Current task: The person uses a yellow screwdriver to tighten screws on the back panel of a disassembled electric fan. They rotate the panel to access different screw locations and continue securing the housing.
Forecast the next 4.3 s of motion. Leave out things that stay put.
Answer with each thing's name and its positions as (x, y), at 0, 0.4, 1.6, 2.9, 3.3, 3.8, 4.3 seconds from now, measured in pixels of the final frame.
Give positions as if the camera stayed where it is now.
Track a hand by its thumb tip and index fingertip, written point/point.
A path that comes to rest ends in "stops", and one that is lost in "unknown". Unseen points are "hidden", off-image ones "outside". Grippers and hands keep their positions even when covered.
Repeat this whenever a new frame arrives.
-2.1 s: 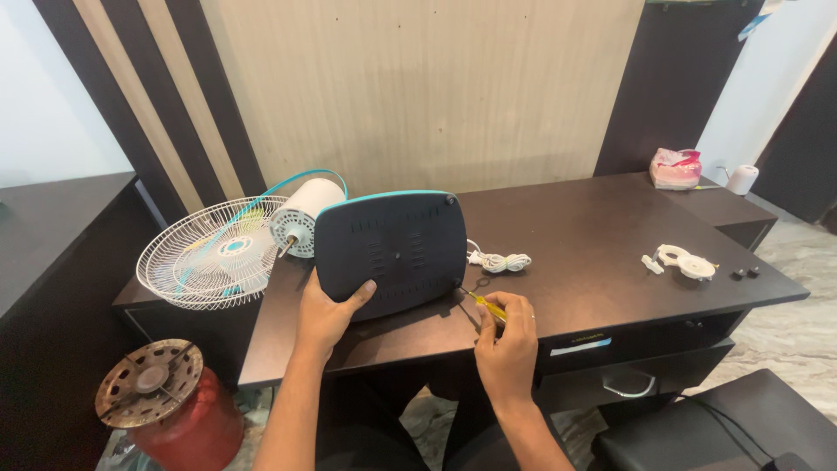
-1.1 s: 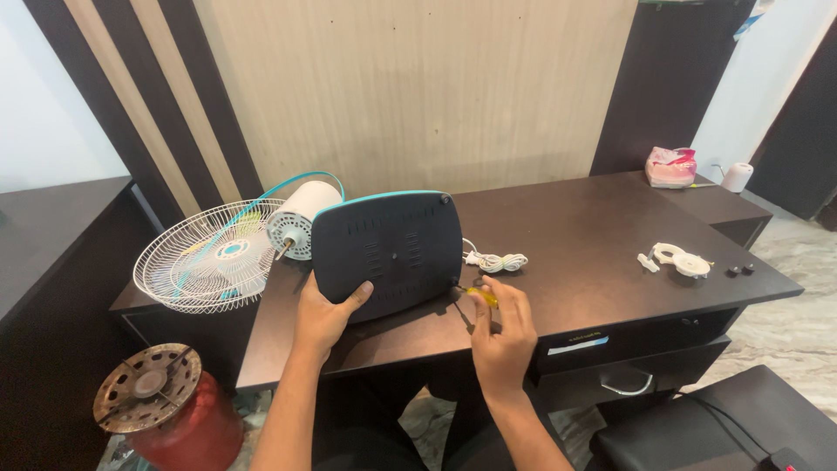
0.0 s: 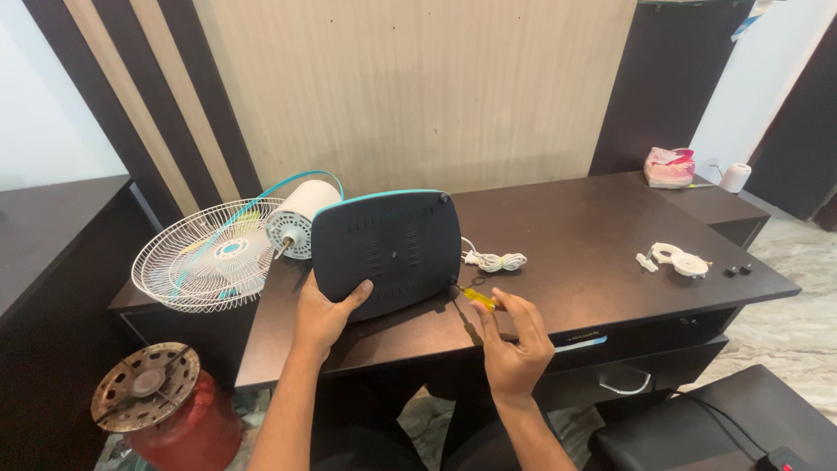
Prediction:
right hand: (477, 304)/(496, 289) (481, 303)/(497, 296) (485, 306)/(501, 306) (478, 309)/(495, 305) (480, 308)/(487, 293) (484, 308)/(489, 294) (490, 303)/(497, 289)

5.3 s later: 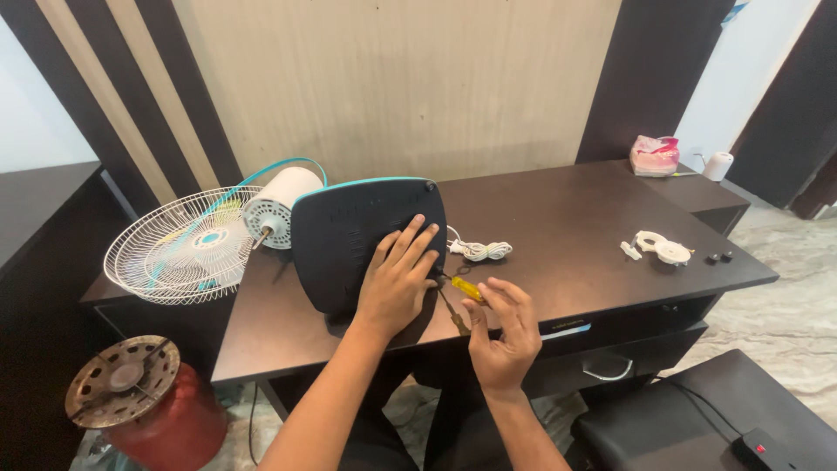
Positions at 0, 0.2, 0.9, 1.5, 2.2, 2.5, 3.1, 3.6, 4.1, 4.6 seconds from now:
left hand: (431, 285)/(432, 257) (433, 284)/(433, 260) (434, 282)/(432, 271) stops

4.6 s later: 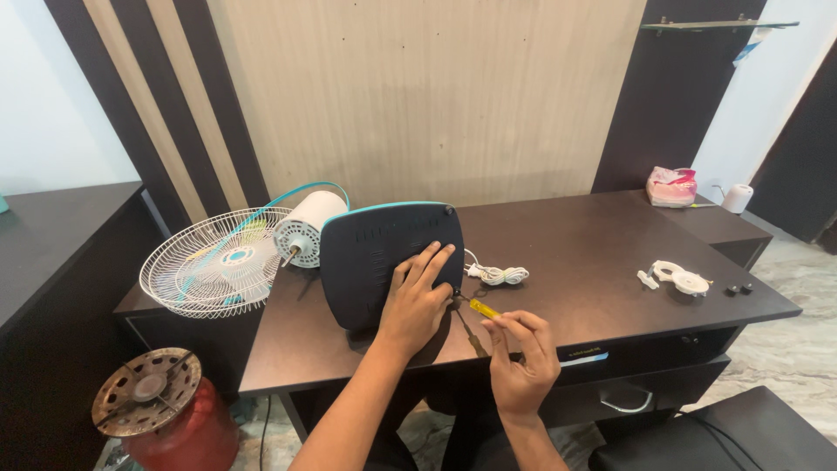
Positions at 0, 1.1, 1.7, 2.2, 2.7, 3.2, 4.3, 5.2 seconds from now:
yellow screwdriver: (483, 309) (482, 309) (480, 310) (480, 309) (499, 324) (495, 325) (505, 303) (578, 233)
table fan body with black and teal base: (394, 266) (394, 265) (392, 266) (392, 265) (390, 265) (387, 267) (228, 293) (228, 293)
left hand: (448, 301)/(444, 300) (448, 302)/(443, 300) (449, 302)/(443, 300) (447, 300)/(455, 283) (446, 298)/(452, 287) (451, 301)/(452, 289) (461, 299)/(468, 290) (545, 280)/(539, 271)
right hand: (486, 321)/(499, 315) (485, 322)/(493, 315) (483, 321)/(491, 310) (487, 318)/(489, 307) (505, 316)/(512, 299) (511, 306)/(506, 315) (470, 288)/(464, 288) (566, 232)/(573, 230)

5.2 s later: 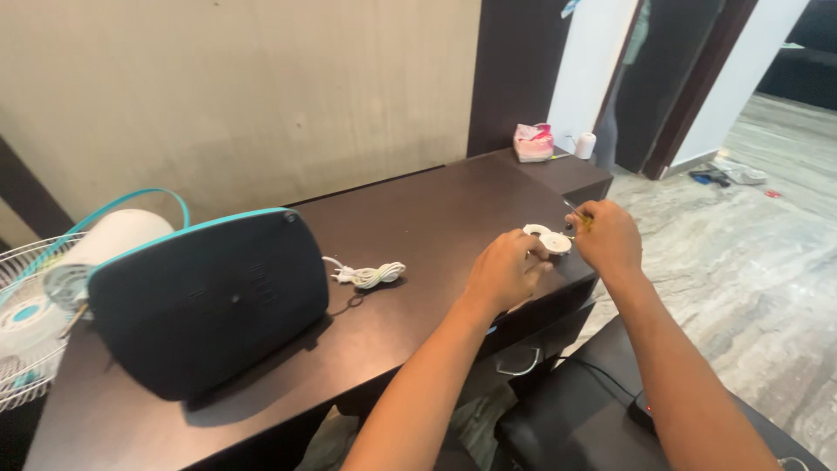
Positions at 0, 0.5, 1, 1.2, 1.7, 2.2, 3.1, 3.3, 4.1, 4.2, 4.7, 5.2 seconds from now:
yellow screwdriver: (582, 217) (564, 208) (589, 168) (539, 179) (465, 235) (462, 257) (493, 250) (498, 246) (493, 244) (490, 244) (497, 231) (491, 220)
table fan body with black and teal base: (213, 302) (213, 302) (213, 302) (213, 302) (359, 248) (387, 275) (387, 285) (388, 286) (389, 286) (387, 286) (387, 287) (380, 289)
left hand: (547, 268)/(541, 259) (506, 245)/(504, 243) (484, 270)/(481, 267) (463, 262)/(457, 258) (425, 179)/(401, 164) (461, 212)/(440, 199) (447, 210)/(453, 202) (447, 211)/(452, 202) (447, 211)/(454, 202) (447, 211)/(454, 202) (441, 187)/(459, 202) (428, 193)/(458, 199)
right hand: (570, 217)/(577, 214) (560, 217)/(565, 210) (558, 151)/(549, 172) (513, 157)/(497, 171) (449, 231)/(453, 209) (467, 240)/(469, 222) (477, 242)/(486, 236) (488, 243)/(493, 232) (481, 240)/(484, 225) (478, 240)/(481, 225) (484, 227)/(499, 213) (480, 218)/(495, 205)

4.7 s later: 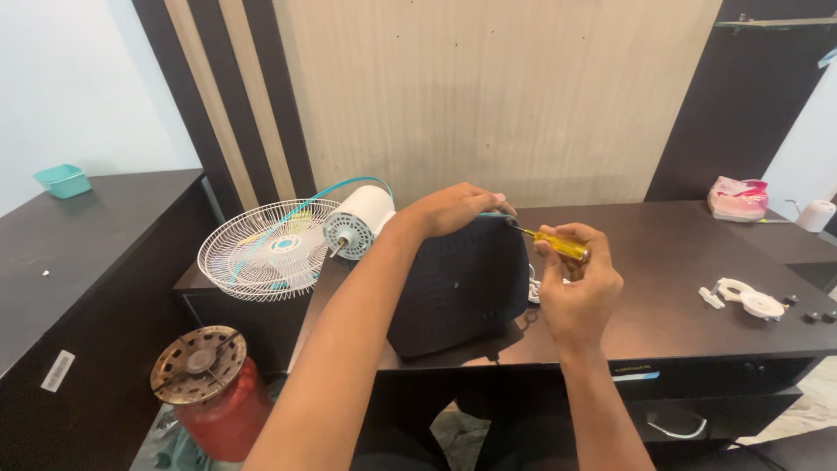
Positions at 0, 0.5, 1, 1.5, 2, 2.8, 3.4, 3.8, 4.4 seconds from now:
yellow screwdriver: (555, 243) (549, 232) (544, 231) (542, 230) (540, 233) (540, 236) (542, 231) (551, 238) (549, 234)
left hand: (498, 199)/(513, 216) (485, 204)/(513, 213) (487, 206)/(511, 213) (488, 209)/(512, 211) (506, 242)/(506, 218) (506, 239)/(512, 216) (493, 241)/(468, 215) (469, 256)/(454, 226) (506, 241)/(506, 226)
right hand: (541, 238)/(558, 226) (538, 230)/(555, 218) (533, 231)/(546, 220) (533, 230)/(544, 214) (544, 234)/(554, 217) (550, 242)/(551, 220) (550, 237)/(555, 217) (560, 239)/(574, 211) (553, 239)/(566, 214)

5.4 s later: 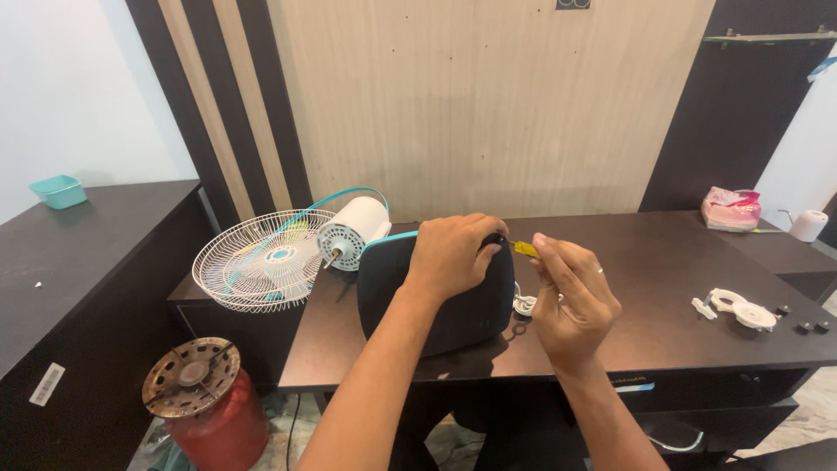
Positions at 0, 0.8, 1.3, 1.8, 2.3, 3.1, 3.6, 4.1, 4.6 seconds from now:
yellow screwdriver: (527, 250) (518, 250) (556, 256) (580, 311) (550, 289) (547, 275) (541, 275) (535, 273) (534, 272)
left hand: (496, 248)/(501, 234) (499, 248)/(497, 236) (502, 252)/(503, 238) (511, 256)/(501, 237) (503, 254)/(502, 241) stops
right hand: (534, 256)/(536, 239) (534, 262)/(528, 241) (573, 249)/(581, 234) (613, 266)/(589, 270) (583, 278)/(576, 276) (549, 284)/(565, 270) (541, 287)/(559, 268) stops

